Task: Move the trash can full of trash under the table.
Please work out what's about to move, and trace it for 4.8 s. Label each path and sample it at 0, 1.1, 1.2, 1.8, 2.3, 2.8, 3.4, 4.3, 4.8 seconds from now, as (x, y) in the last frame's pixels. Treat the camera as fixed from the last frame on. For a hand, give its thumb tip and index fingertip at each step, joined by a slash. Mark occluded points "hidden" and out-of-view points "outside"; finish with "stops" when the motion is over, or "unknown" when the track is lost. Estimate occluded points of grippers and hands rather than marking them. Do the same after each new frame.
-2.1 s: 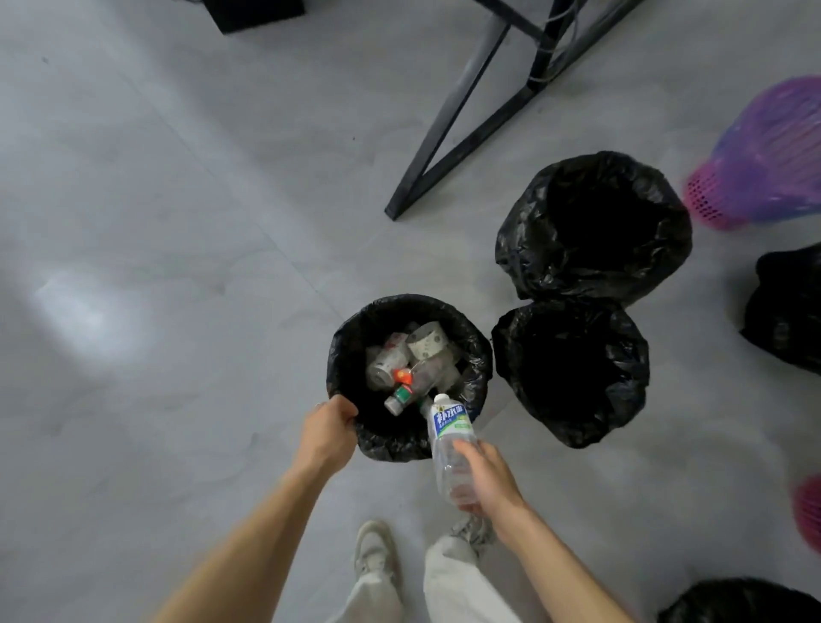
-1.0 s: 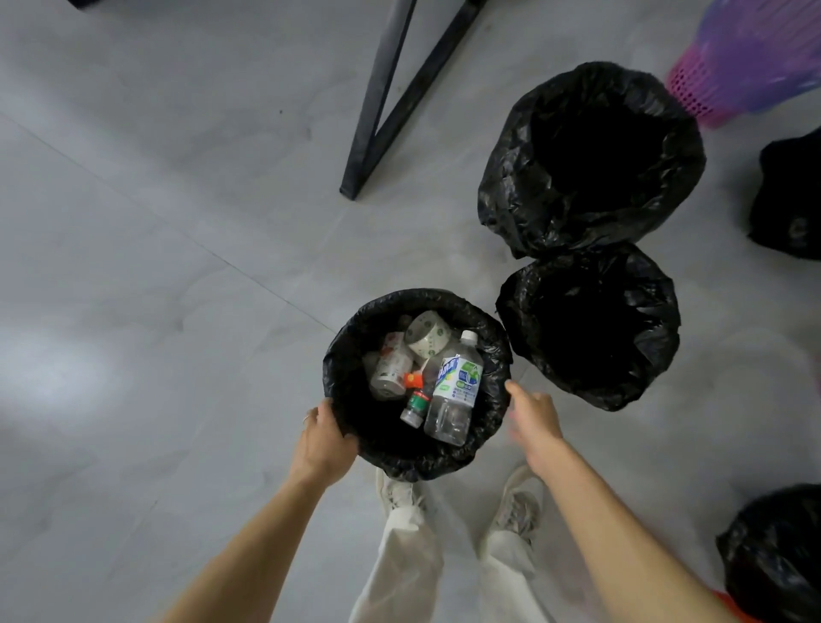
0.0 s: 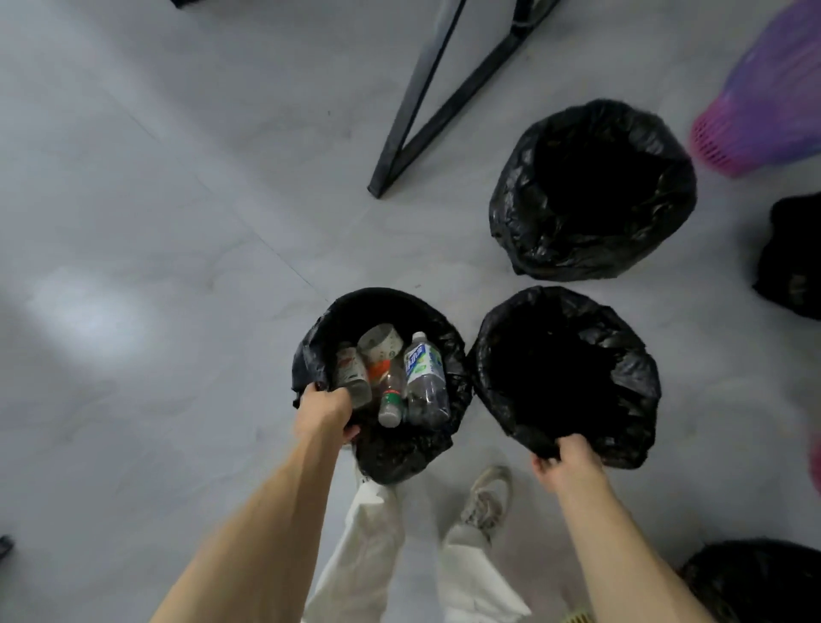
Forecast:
clear plastic bottle with blue-green label: (426, 379) outside outside outside outside outside outside outside outside
black-lined trash can full of bottles: (382, 383) outside outside outside outside outside outside outside outside
small empty trash can with black liner: (566, 375) outside outside outside outside outside outside outside outside
left hand: (343, 399)/(333, 386) outside outside outside outside outside outside outside outside
right hand: (554, 443)/(553, 437) outside outside outside outside outside outside outside outside

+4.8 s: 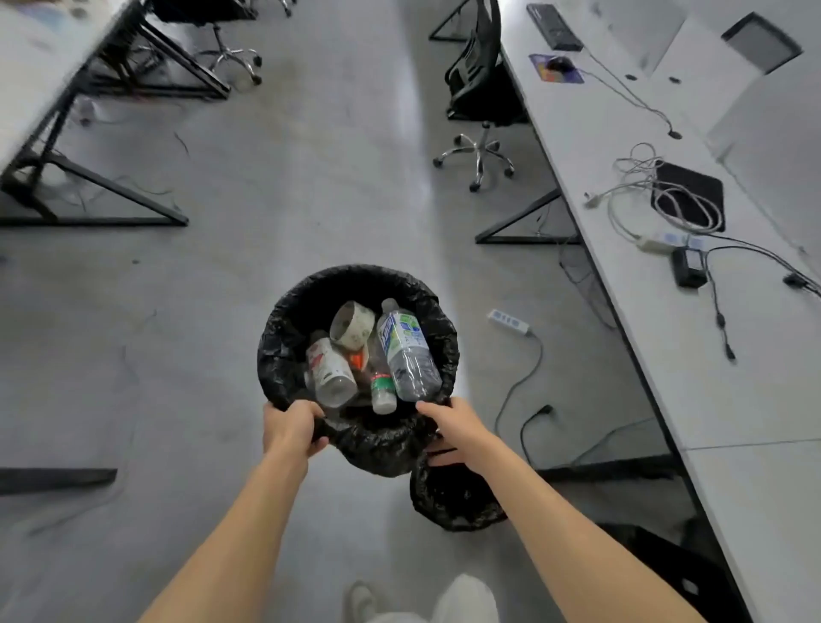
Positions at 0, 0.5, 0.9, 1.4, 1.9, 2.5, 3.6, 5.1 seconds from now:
clear plastic bottle with blue-green label: (408, 351) (422, 240) (424, 149) (420, 83) (435, 47) outside outside (414, 73)
black-lined trash can full of bottles: (358, 367) (370, 250) (383, 161) (387, 95) (409, 55) (408, 9) outside (405, 77)
left hand: (317, 417)/(296, 400) (315, 282)/(300, 269) (307, 134)/(308, 156) (308, 79)/(312, 85) (342, 25)/(341, 30) outside outside (373, 50)/(371, 57)
right hand: (414, 402)/(426, 407) (416, 305)/(414, 290) (420, 186)/(418, 181) (415, 108)/(417, 109) (430, 62)/(431, 64) (432, 5)/(431, 6) outside (412, 71)/(419, 78)

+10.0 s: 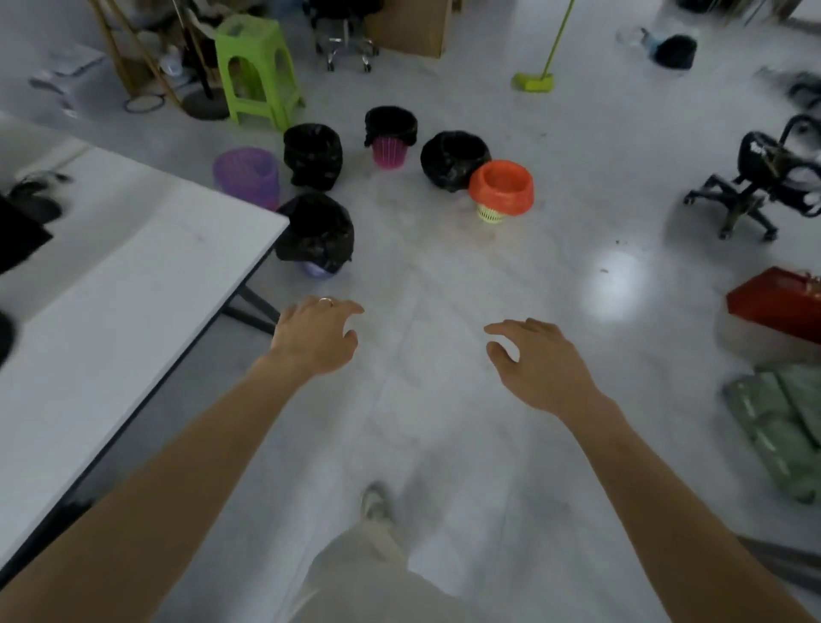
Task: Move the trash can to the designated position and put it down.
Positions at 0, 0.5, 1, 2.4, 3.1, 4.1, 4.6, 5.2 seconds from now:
large trash can with black liner: (316, 234) (316, 234) (316, 234) (316, 234) (317, 239) (410, 187) (528, 211) (601, 402)
pink basket bin with purple liner: (248, 177) (248, 177) (248, 177) (248, 177) (253, 189) (305, 146) (385, 177) (299, 380)
left hand: (351, 330)/(360, 306) (352, 129)/(354, 119) (273, 81)/(266, 77) (320, 216)/(324, 228) (337, 228)/(343, 238) (428, 152)/(435, 162) (549, 171)/(556, 182) (651, 348)/(650, 357)
right hand: (495, 345)/(489, 327) (451, 123)/(449, 119) (344, 31)/(338, 34) (268, 170)/(281, 181) (286, 189)/(283, 195) (324, 121)/(321, 120) (389, 138)/(386, 142) (326, 291)/(317, 305)

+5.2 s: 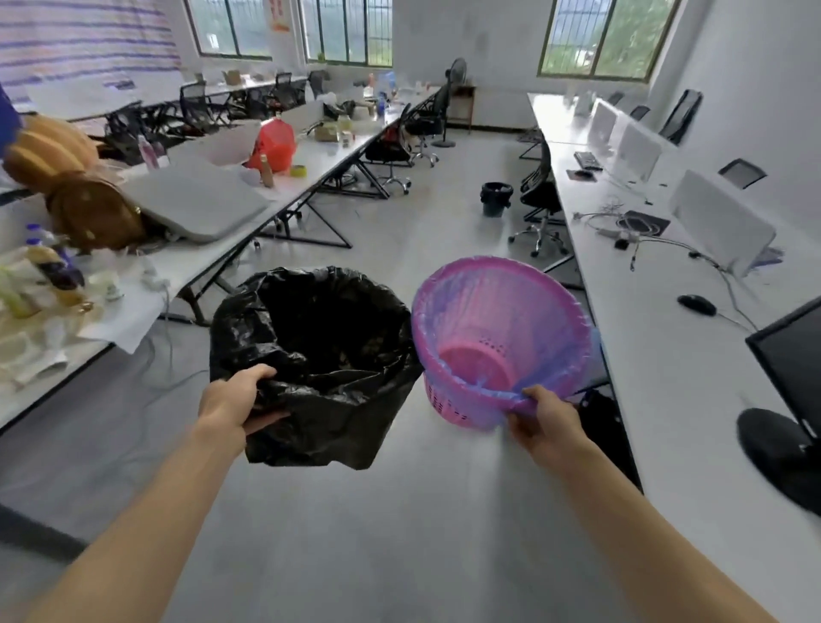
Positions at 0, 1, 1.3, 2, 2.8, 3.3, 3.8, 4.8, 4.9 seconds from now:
large trash can with black liner: (316, 365) (377, 151) (392, 121) (415, 120) (438, 93) (447, 84) (452, 85) (465, 87) (467, 85)
pink basket bin with purple liner: (503, 340) (464, 138) (473, 110) (472, 117) (487, 92) (489, 87) (489, 85) (495, 86) (496, 83)
left hand: (277, 373)/(271, 382) (363, 143)/(361, 148) (378, 119)/(376, 123) (403, 124)/(401, 125) (430, 95)/(428, 96) (440, 85)/(438, 86) (446, 85)/(444, 87) (461, 85)/(459, 88) (462, 84)/(460, 86)
right hand: (520, 393)/(522, 390) (474, 165)/(472, 165) (483, 137)/(481, 139) (479, 135)/(480, 136) (493, 107)/(493, 106) (494, 99)/(495, 100) (495, 97)/(496, 98) stops

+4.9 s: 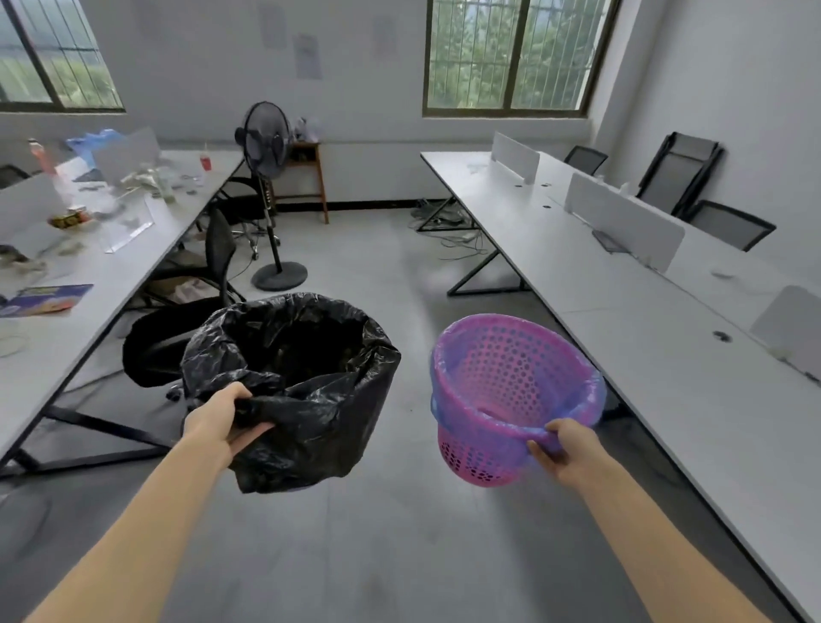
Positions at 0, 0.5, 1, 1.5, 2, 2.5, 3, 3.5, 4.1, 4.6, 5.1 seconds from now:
large trash can with black liner: (291, 389) (318, 296) (360, 299) (366, 343) (380, 346) (390, 247) (378, 197) (396, 190) (406, 192) (406, 216) (402, 225)
pink basket bin with purple liner: (516, 397) (443, 301) (438, 328) (445, 386) (443, 378) (432, 289) hidden hidden hidden hidden hidden
left hand: (254, 395)/(247, 401) (304, 299)/(299, 305) (344, 300)/(341, 301) (357, 354)/(356, 353) (365, 350)/(364, 349) (374, 251)/(371, 252) (359, 201)/(356, 205) (359, 186)/(360, 189) (363, 185)/(364, 187) (373, 202)/(373, 206) (383, 218)/(382, 222)
right hand: (543, 435)/(543, 430) (470, 340)/(472, 342) (457, 350)/(458, 353) (454, 406)/(467, 410) (447, 395)/(463, 400) (419, 248)/(423, 261) (398, 214)/(400, 214) (411, 200)/(412, 200) (419, 194)/(420, 198) (415, 213)/(420, 219) (411, 228)/(411, 228)

